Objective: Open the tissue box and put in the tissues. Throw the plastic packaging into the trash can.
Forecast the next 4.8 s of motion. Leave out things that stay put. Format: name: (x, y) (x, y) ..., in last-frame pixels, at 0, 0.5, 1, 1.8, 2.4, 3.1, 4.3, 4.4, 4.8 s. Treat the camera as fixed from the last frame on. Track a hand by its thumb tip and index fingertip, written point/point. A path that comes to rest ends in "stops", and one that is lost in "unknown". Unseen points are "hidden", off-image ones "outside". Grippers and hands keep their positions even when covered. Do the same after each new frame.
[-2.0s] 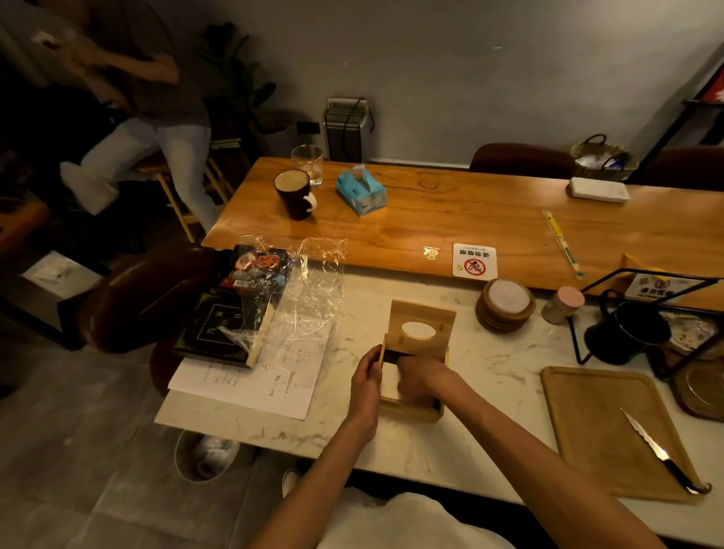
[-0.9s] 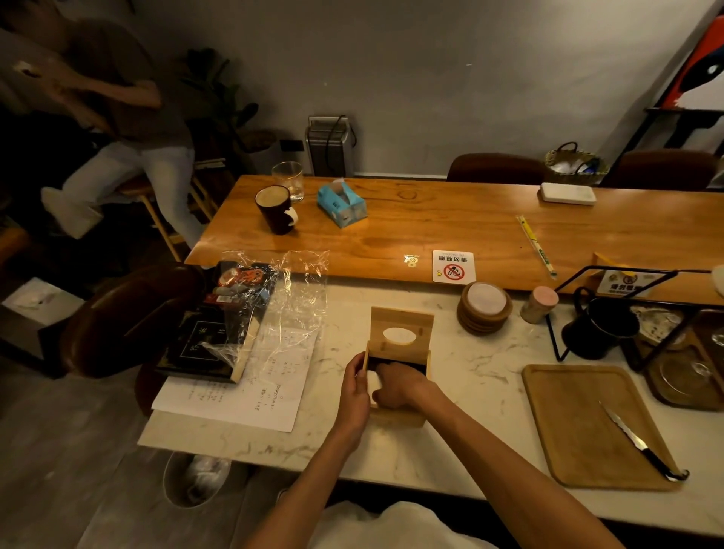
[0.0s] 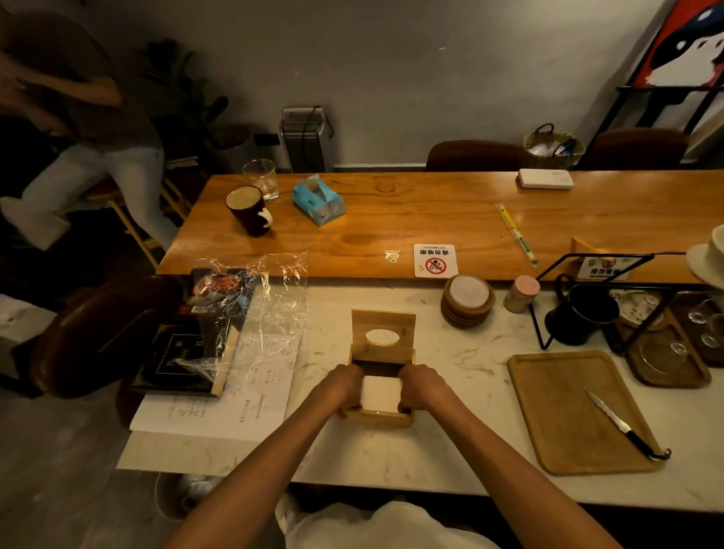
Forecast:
wooden tissue box: (381, 386) (381, 386) (381, 385) (381, 384) (379, 390) (382, 388) (377, 298) stops
left hand: (356, 404)/(362, 381) (357, 400)/(362, 387) (358, 397)/(361, 382) (371, 396)/(373, 377) (332, 310)/(358, 318) (364, 393)/(355, 363) (355, 304)/(347, 280) (354, 304)/(346, 282) (358, 306)/(352, 273)
right hand: (400, 409)/(402, 386) (408, 401)/(404, 384) (407, 403)/(402, 381) (393, 394)/(389, 374) (440, 314)/(412, 326) (401, 390)/(419, 368) (402, 307)/(403, 285) (401, 306)/(403, 284) (402, 305)/(409, 287)

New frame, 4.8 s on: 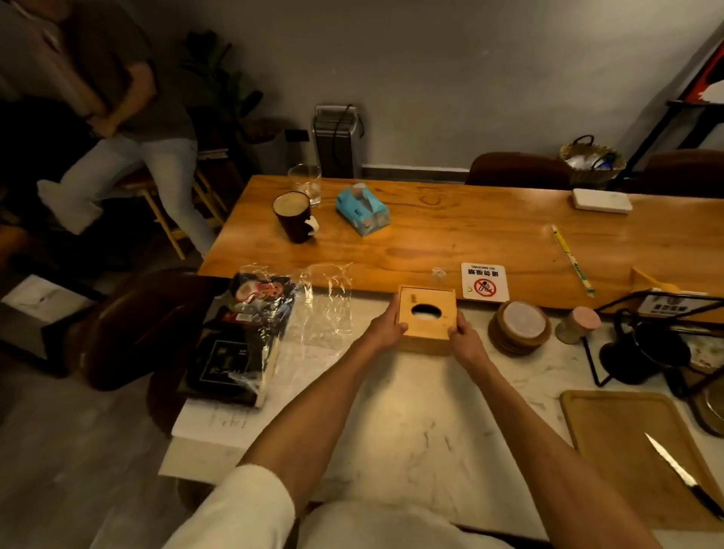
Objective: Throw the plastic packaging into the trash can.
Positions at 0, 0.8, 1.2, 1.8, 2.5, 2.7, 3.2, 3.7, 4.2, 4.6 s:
clear plastic packaging: (294, 326) (294, 341) (257, 356) (302, 301) (478, 209) (515, 232) (432, 260) (227, 350) (192, 417) (185, 442)
left hand: (407, 326)/(401, 291) (221, 379)/(221, 368) (166, 415)/(161, 392) (179, 362)/(183, 355) (421, 238)/(422, 239) (470, 237)/(470, 229) (373, 257)/(381, 233) (178, 290)/(198, 269) (55, 421)/(72, 427) outside
right hand: (452, 329)/(458, 309) (344, 362)/(373, 337) (257, 288)/(285, 279) (330, 253)/(338, 252) (570, 96)/(575, 26) (547, 113)/(533, 93) (551, 166)/(540, 161) (240, 324)/(235, 308) (138, 415)/(133, 390) (93, 473)/(161, 427)

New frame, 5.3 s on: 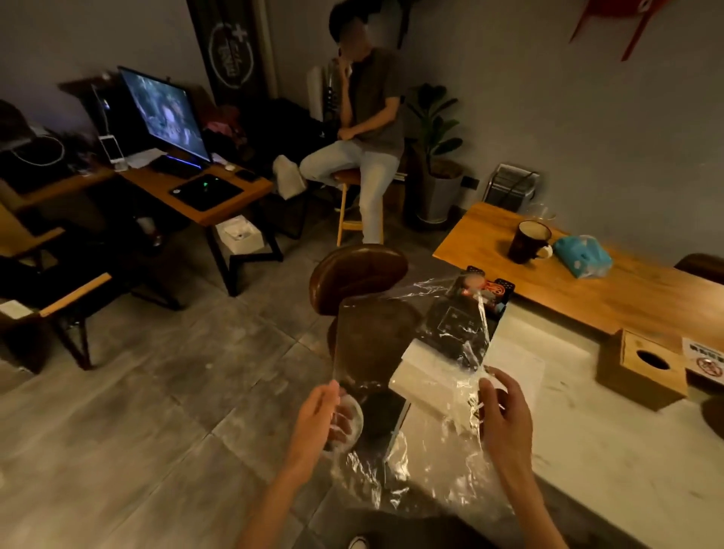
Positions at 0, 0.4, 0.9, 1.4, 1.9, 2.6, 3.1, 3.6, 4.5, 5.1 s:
clear plastic packaging: (413, 396) (400, 465) (385, 517) (324, 503) (254, 419) (232, 399) (226, 395) (214, 407) (299, 393) (272, 376)
left hand: (336, 388)/(347, 396) (310, 472)/(320, 478) (313, 469)/(327, 470) (276, 449)/(290, 409) (196, 385)/(208, 374) (208, 378)/(218, 370) (209, 374)/(214, 367) (194, 378)/(201, 370) (247, 391)/(253, 378) (263, 369)/(263, 362)
right hand: (485, 382)/(484, 367) (474, 480)/(481, 449) (471, 509)/(471, 471) (404, 496)/(407, 464) (325, 416)/(322, 412) (281, 397)/(311, 377) (262, 395)/(262, 390) (276, 382)/(261, 387) (322, 356)/(318, 365) (295, 356)/(324, 335)

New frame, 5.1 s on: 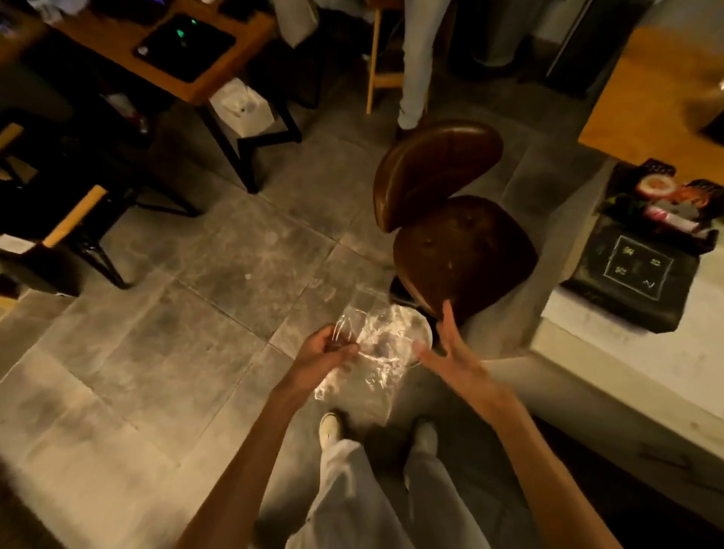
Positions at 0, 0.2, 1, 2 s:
clear plastic packaging: (371, 360) (378, 359) (401, 341) (399, 331)
left hand: (357, 351)/(354, 340) (366, 349)/(364, 344) (387, 340)/(396, 332) (383, 342)/(371, 326)
right hand: (410, 346)/(439, 300) (390, 372)/(392, 367) (409, 342)/(410, 332) (393, 337)/(394, 328)

